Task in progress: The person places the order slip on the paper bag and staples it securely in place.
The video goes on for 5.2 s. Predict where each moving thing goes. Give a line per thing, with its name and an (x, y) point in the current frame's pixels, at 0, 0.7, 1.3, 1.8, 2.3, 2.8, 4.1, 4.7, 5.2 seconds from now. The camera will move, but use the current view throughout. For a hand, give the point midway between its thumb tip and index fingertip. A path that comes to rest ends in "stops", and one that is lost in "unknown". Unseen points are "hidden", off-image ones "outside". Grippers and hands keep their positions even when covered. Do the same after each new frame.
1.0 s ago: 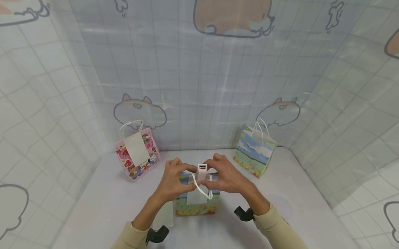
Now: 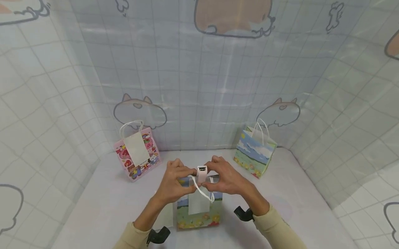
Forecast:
landscape-print paper bag with white slip: (199, 203) (200, 200) (198, 196) (199, 195) (202, 198) (202, 198) (194, 185) (189, 177) (187, 174)
small pink stapler: (202, 174) (203, 175) (202, 173) (203, 172) (208, 167) (214, 165) (232, 174) (229, 181) (230, 182)
left hand: (194, 182) (195, 182) (194, 180) (193, 180) (187, 183) (183, 186) (173, 176) (168, 171) (167, 172)
right hand: (197, 182) (198, 183) (197, 181) (197, 179) (202, 175) (207, 172) (227, 182) (225, 188) (225, 189)

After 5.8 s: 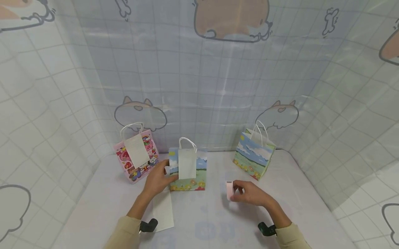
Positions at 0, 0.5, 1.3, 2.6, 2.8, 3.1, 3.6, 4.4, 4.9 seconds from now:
landscape-print paper bag with white slip: (188, 169) (190, 164) (190, 156) (189, 151) stops
small pink stapler: (230, 190) (229, 194) (228, 198) (228, 194) stops
left hand: (169, 170) (171, 164) (172, 157) (170, 154) (169, 155) (166, 159) (163, 172) (151, 197) (150, 200)
right hand: (226, 197) (225, 199) (224, 203) (225, 193) (226, 192) (231, 186) (249, 171) (267, 163) (266, 160)

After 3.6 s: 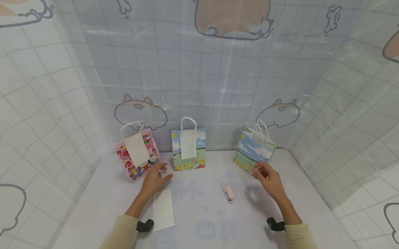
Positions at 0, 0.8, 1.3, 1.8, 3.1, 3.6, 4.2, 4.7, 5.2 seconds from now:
landscape-print paper bag: (255, 153) (255, 153) (255, 153) (255, 153) (255, 153) (254, 154) (253, 152) (245, 152) (237, 158)
left hand: (163, 171) (151, 196) (150, 199) (151, 201) (153, 194) (152, 194) (154, 194) (154, 193) (156, 192)
right hand: (249, 170) (268, 162) (267, 159) (264, 159) (264, 160) (262, 158) (262, 157) (255, 160) (248, 162)

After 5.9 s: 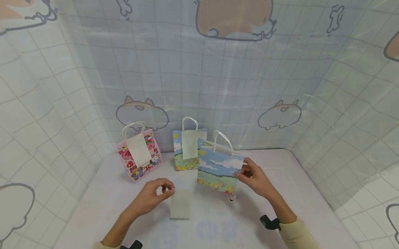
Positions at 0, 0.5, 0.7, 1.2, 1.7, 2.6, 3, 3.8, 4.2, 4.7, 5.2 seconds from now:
landscape-print paper bag: (220, 169) (208, 178) (206, 181) (202, 187) stops
white paper order slip: (181, 204) (194, 195) (196, 189) (200, 186) (198, 188) (200, 189) stops
left hand: (168, 193) (179, 186) (181, 182) (184, 180) (185, 180) (187, 182) (186, 181) (188, 174) stops
right hand: (233, 173) (221, 178) (218, 180) (213, 185) (215, 188) (205, 175) stops

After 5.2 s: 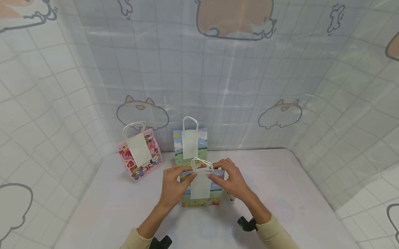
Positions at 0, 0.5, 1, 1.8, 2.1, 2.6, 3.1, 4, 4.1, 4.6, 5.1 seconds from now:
small pink stapler: (231, 197) (231, 197) (231, 197) (235, 199) (236, 199) (236, 201) (236, 203) (234, 169) (232, 165) (223, 156) (214, 162)
right hand: (205, 174) (224, 173) (226, 189) (229, 199) (231, 200) (230, 204) (230, 205) (226, 171) (224, 167) (214, 157) (205, 164)

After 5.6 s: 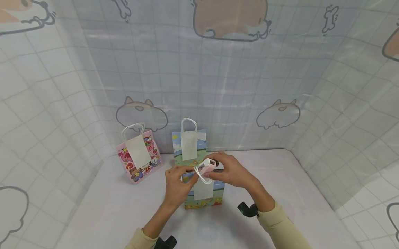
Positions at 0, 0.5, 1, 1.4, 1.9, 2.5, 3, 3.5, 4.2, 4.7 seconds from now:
right hand: (199, 170) (196, 173) (196, 173) (195, 174) (194, 174) (195, 174) (195, 174) (198, 179) stops

